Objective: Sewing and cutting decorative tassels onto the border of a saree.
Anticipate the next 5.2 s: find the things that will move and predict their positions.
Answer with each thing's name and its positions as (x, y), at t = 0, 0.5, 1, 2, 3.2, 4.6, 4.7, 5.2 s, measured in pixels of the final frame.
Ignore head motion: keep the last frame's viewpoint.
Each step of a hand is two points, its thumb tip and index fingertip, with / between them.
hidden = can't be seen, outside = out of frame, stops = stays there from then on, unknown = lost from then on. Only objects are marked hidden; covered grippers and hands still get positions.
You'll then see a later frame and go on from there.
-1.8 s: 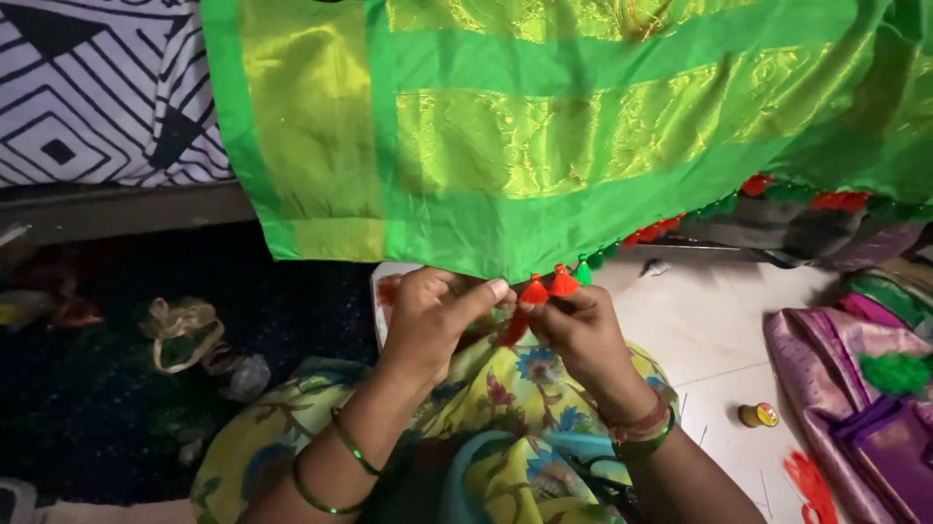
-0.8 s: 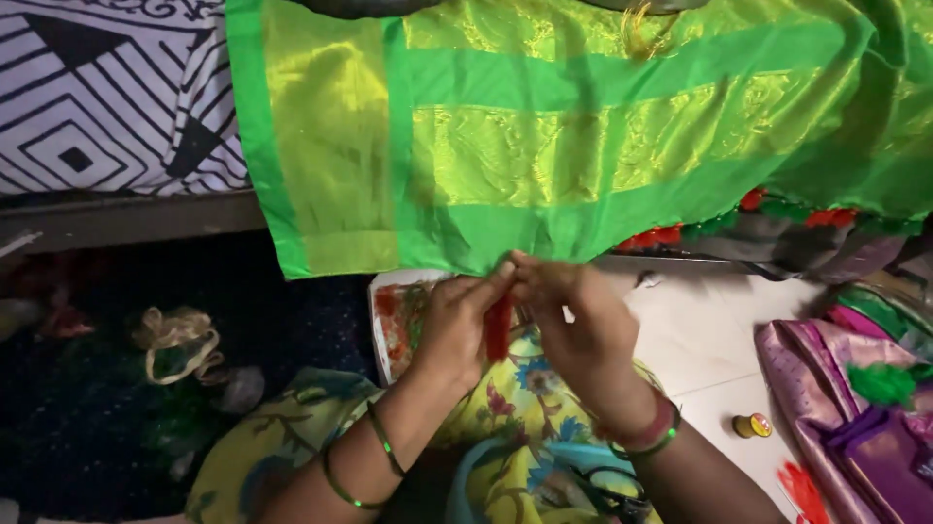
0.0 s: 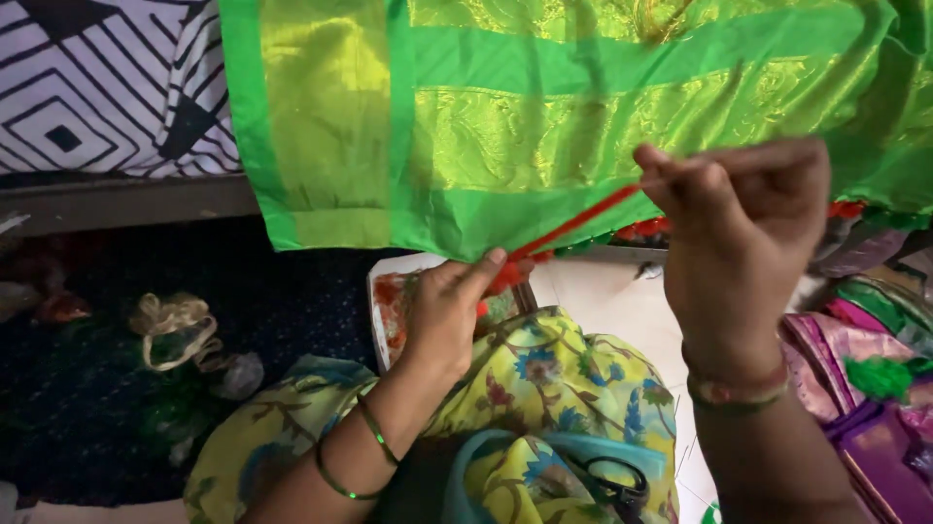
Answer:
green and gold saree: (547, 124) (541, 118) (527, 155) (540, 164) (544, 117) (545, 106) (548, 114) (546, 118)
red tassel thread bundle: (536, 245) (511, 291) (520, 306) (501, 282) (496, 275) (483, 285) (484, 286) (489, 327)
light blue comb: (605, 451) hidden hidden (627, 391) (595, 313) (579, 319) (558, 374) (560, 443)
left hand: (497, 261)/(510, 271) (512, 285)/(527, 290) (509, 265)/(506, 267) (511, 241)/(517, 251) (502, 238)/(510, 246) (495, 237)/(505, 250) (503, 244)/(516, 257) (496, 290)/(512, 301)
right hand: (713, 160)/(730, 166) (560, 329)/(530, 334) (528, 276)/(518, 287) (575, 375)/(556, 356) (590, 300)/(554, 304) (579, 316)/(538, 316) (568, 386)/(536, 375) (537, 256)/(505, 278)

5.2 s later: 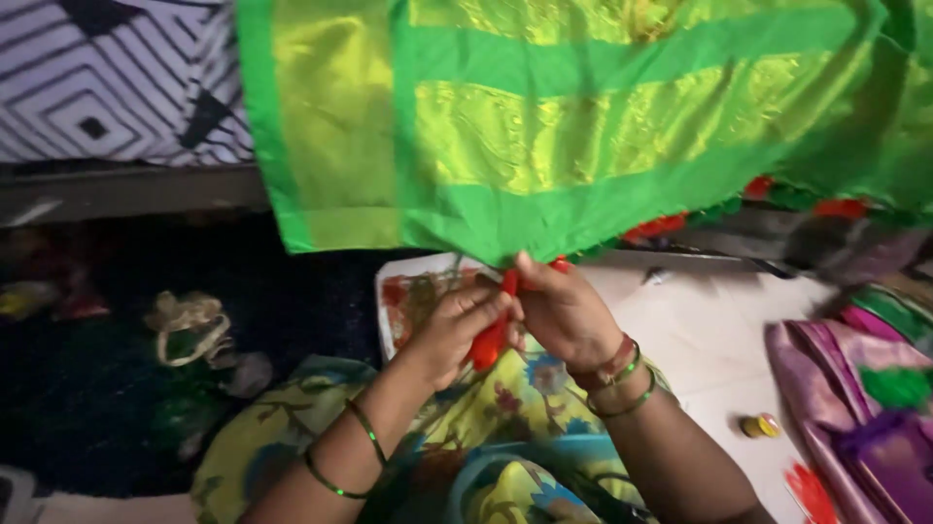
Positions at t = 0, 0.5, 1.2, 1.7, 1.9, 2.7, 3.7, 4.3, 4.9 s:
green and gold saree: (551, 124) (550, 129) (554, 122) (563, 124) (564, 124) (540, 122) (524, 131) (534, 132) (557, 126)
red tassel thread bundle: (493, 332) (507, 303) (520, 316) (495, 298) (491, 302) (506, 285) (502, 290) (500, 284) (487, 325)
thin gold thread strand: hidden hidden hidden hidden hidden (509, 324) (499, 304) (532, 320) hidden
left hand: (500, 295)/(516, 307) (510, 277)/(514, 276) (513, 278)/(525, 279) (509, 271)/(516, 271) (507, 271)/(514, 270) (497, 265)/(507, 272) (498, 268)/(506, 278) (492, 267)/(499, 271) (515, 292)/(513, 296)
right hand: (541, 261)/(508, 283) (517, 282)/(510, 277) (541, 296)/(531, 293) outside outside (563, 330)/(546, 324) (510, 314)/(531, 302) (557, 334)/(570, 313) (536, 276)/(522, 268)

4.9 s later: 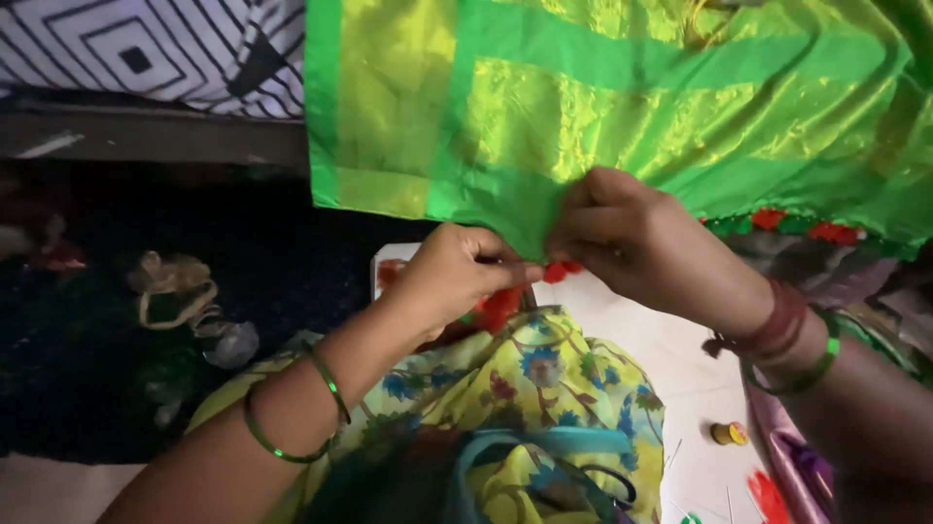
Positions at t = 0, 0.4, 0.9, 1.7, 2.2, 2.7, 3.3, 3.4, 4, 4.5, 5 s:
green and gold saree: (598, 109) (621, 102) (615, 110) (593, 106) (597, 107) (608, 114) (581, 113) stops
red tassel thread bundle: (503, 303) (504, 287) (506, 267) hidden hidden hidden (514, 252) (515, 255) (513, 260) (528, 252) (521, 288)
left hand: (536, 272)/(531, 277) (520, 259)/(515, 246) (535, 260)/(529, 255) (505, 252)/(504, 244) (515, 258)/(518, 255) (508, 252)/(512, 240) (510, 260)/(500, 257) (512, 268)/(498, 264) (503, 248)/(497, 239) (525, 273)/(523, 265) (514, 261)/(509, 260)
right hand: (566, 256)/(553, 245) (518, 252)/(500, 235) (548, 236)/(539, 214) (514, 229)/(505, 219) (547, 264)/(548, 245) (523, 228)/(520, 219) (529, 246)/(527, 249) (533, 244)/(524, 248) (531, 249)/(532, 259) (548, 268)/(548, 260) (540, 266)/(529, 243)

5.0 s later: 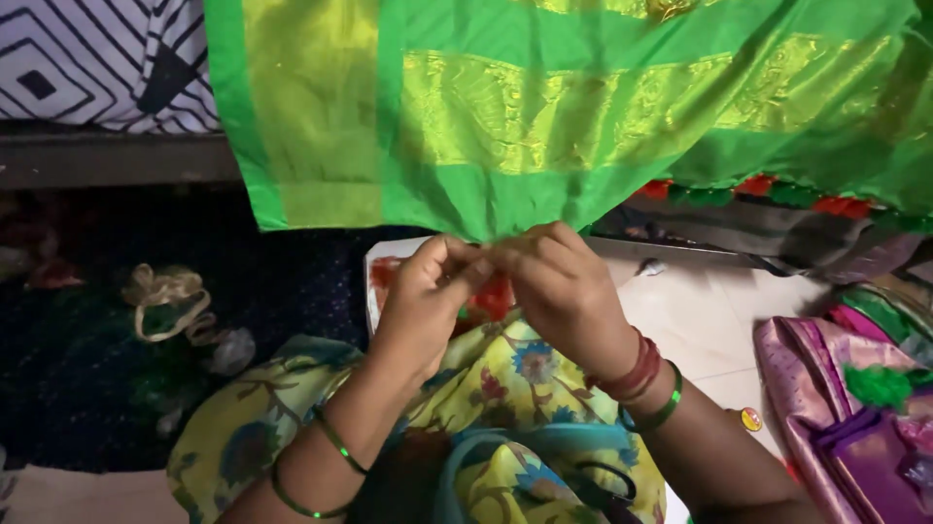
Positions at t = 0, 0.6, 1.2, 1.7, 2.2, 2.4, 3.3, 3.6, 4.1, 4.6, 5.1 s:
red tassel thread bundle: (493, 294) (507, 271) (488, 297) (480, 270) (488, 269) (492, 269) (482, 305) (502, 277) (496, 267) (486, 252) (491, 258)
black-handled scissors: (604, 489) (604, 489) (604, 489) (604, 489) (604, 489) (604, 489) (604, 489) (600, 490) (596, 490) (594, 491) (656, 501)
thin gold thread strand: hidden hidden hidden hidden (506, 252) (500, 251) (506, 258) (504, 256) (508, 294) hidden hidden
left hand: (487, 264)/(482, 263) (483, 294)/(489, 282) (491, 271)/(506, 237) (466, 246)/(459, 249) (492, 258)/(492, 246) (490, 256)/(485, 254) (496, 262)/(491, 262) (478, 247)/(469, 246) (498, 291)/(494, 288) (479, 238)/(475, 241) (476, 251)/(471, 252)
right hand: (508, 270)/(492, 248) (520, 245)/(516, 241) (516, 277)/(510, 266) (531, 272)/(504, 258) (528, 271)/(519, 258) (513, 241)/(512, 224) (515, 278)/(508, 254) (544, 248)/(554, 247) (519, 312)/(513, 300) outside/(590, 485) outside/(641, 506)

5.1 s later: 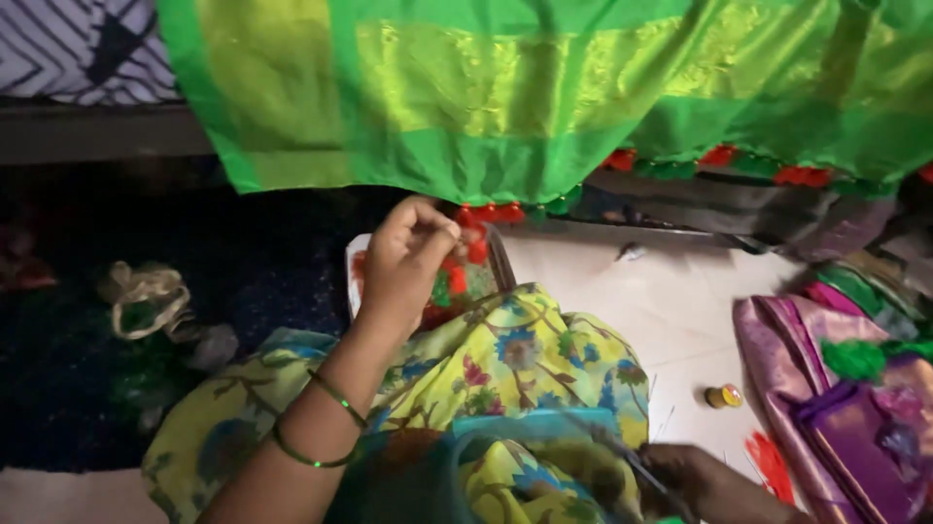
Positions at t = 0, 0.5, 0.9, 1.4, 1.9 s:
red tassel thread bundle: (469, 237) (446, 236) (455, 224) (456, 241) (473, 208)
black-handled scissors: (641, 473) (555, 320) (619, 285) (552, 249) (590, 361)
left hand: (452, 229)/(447, 230) (424, 229)/(416, 226) (459, 215)/(465, 213) (453, 240)/(463, 246) (425, 273)/(436, 277)
right hand: (644, 496)/(627, 479) (578, 374)/(592, 364) (623, 352)/(646, 308) (576, 314)/(586, 257) (605, 393)/(604, 373)

